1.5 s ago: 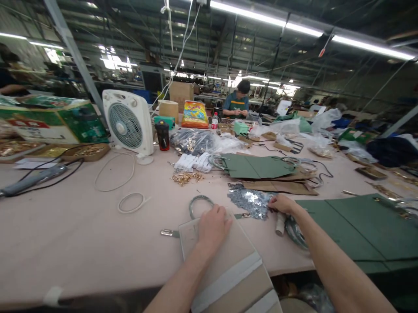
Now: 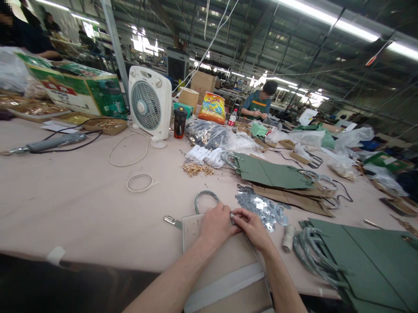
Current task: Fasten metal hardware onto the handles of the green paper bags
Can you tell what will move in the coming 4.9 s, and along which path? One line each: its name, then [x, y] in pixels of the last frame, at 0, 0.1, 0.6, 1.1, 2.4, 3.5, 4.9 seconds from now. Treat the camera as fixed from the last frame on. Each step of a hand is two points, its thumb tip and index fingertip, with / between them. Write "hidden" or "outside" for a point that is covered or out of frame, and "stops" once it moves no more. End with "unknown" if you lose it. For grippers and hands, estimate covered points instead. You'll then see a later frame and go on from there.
beige-lined bag panel with green handle: [225, 274] [225, 274] [224, 274] [230, 260] [224, 279] [218, 285] [228, 263]
narrow metal backing plate: hidden hidden hidden hidden [278, 204] [191, 232] [194, 230]
left hand: [241, 225]/[229, 215] [241, 225]/[229, 215] [238, 227]/[229, 215] [237, 224]/[233, 216] [194, 240]/[194, 231] [196, 247]/[194, 227] [197, 237]/[195, 223]
right hand: [234, 217]/[231, 215] [234, 217]/[232, 215] [233, 216]/[232, 213] [293, 208]/[288, 206] [271, 203]/[272, 202] [192, 229]/[191, 233] [299, 218]/[292, 215]

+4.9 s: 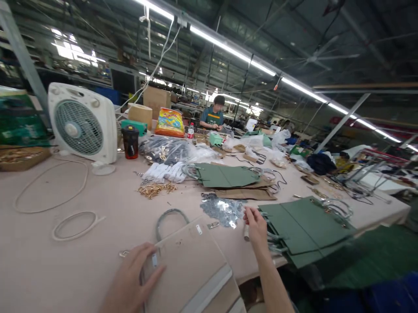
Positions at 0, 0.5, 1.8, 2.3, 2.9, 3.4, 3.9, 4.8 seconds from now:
beige-lined bag panel with green handle: [195, 278] [194, 289] [191, 298] [190, 294] [188, 294] [188, 293] [189, 290] [191, 281]
square metal backing plate: hidden [230, 212] [175, 243] [175, 241] [174, 243] [174, 242] [177, 241] hidden
left hand: [158, 265]/[155, 251] [157, 269]/[158, 253] [181, 256]/[178, 236] [173, 235]/[176, 232] [171, 236]/[175, 232] [172, 236]/[176, 232] [173, 244]/[175, 231] [175, 243]/[180, 228]
right hand: [247, 210]/[243, 209] [228, 213]/[229, 212] [180, 239]/[177, 245] [179, 238]/[175, 242] [180, 239]/[175, 245] [180, 239]/[175, 244] [180, 239]/[180, 240] [230, 217]/[231, 209]

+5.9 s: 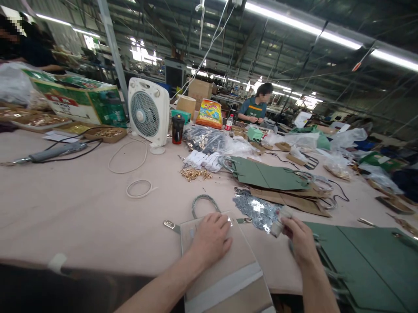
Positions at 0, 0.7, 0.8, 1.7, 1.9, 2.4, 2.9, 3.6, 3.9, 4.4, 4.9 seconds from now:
beige-lined bag panel with green handle: [223, 271] [221, 272] [221, 272] [222, 266] [223, 267] [224, 265] [222, 276] [217, 279] [217, 275] [217, 272] [215, 270]
whitish cylindrical pressing tool: hidden [240, 220] [239, 220] [227, 208] [228, 209] [231, 210] [229, 217] [225, 229] [221, 227] [216, 225] [214, 221]
left hand: [232, 239]/[233, 226] [232, 238]/[231, 225] [232, 238]/[230, 225] [234, 236]/[225, 214] [234, 236]/[226, 214] [234, 236]/[226, 214] [231, 238]/[226, 212] [212, 234]/[216, 225] [211, 231]/[215, 227] [210, 229]/[213, 223] [210, 228]/[213, 222]

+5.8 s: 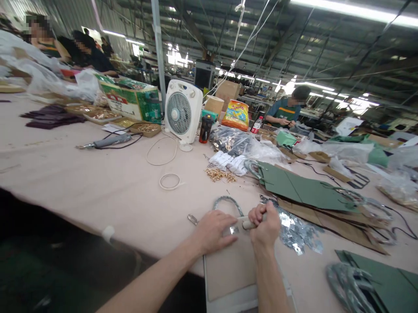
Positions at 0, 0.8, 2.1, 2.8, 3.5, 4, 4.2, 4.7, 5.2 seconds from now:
beige-lined bag panel with green handle: [242, 283] [242, 282] [242, 286] [241, 280] [241, 281] [241, 282] [241, 281] [240, 285] [243, 297]
whitish cylindrical pressing tool: [253, 222] [248, 222] [248, 231] [236, 220] [234, 220] [237, 225] [235, 225] [256, 239] [242, 251]
left hand: [237, 239]/[239, 224] [238, 241]/[236, 222] [237, 247]/[236, 220] [233, 242]/[230, 227] [236, 247]/[230, 227] [238, 247]/[231, 227] [237, 247]/[231, 227] [237, 246]/[235, 217] [209, 238]/[216, 232]
right hand: [269, 203]/[261, 213] [259, 205]/[253, 217] [263, 219]/[259, 233] [227, 210]/[228, 224] [231, 201]/[231, 216] [244, 209]/[244, 225] [239, 210]/[240, 226] [274, 226]/[269, 240] [268, 229]/[257, 242]

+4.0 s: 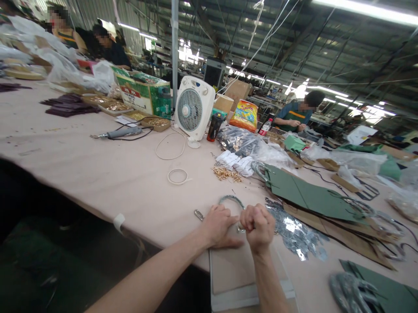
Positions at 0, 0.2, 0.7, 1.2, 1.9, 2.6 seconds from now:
beige-lined bag panel with green handle: [246, 280] [245, 280] [245, 283] [248, 295] [247, 281] [245, 284]
whitish cylindrical pressing tool: [247, 224] [245, 224] [266, 240] [252, 250] [223, 235] [220, 222]
left hand: [244, 246]/[237, 226] [243, 246]/[237, 226] [244, 245]/[242, 216] [216, 234]/[223, 230] [218, 230]/[223, 232] [223, 247]/[223, 226]
right hand: [256, 209]/[253, 225] [250, 210]/[249, 226] [285, 229]/[279, 242] [279, 232]/[268, 242] [236, 224]/[227, 236] [232, 195]/[228, 208]

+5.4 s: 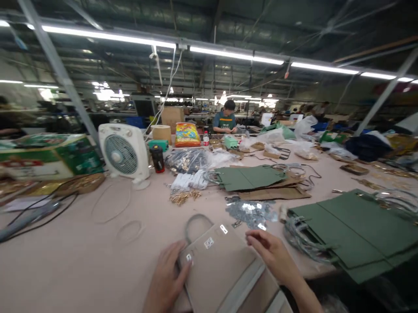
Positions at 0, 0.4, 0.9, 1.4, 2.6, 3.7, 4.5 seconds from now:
beige-lined bag panel with green handle: [230, 278] [234, 294] [234, 300] [231, 300] [237, 300] [237, 300] [235, 281]
strip of whitish tape: outside outside outside hidden [240, 287] [221, 279] [213, 276]
left hand: [185, 261]/[184, 244] outside/[156, 304] outside unknown
right hand: [249, 239]/[245, 236] [210, 304]/[206, 298] [209, 302]/[207, 298] [209, 295]/[207, 296] [251, 290]/[247, 292] [252, 277]/[249, 282] [217, 228]/[221, 232]

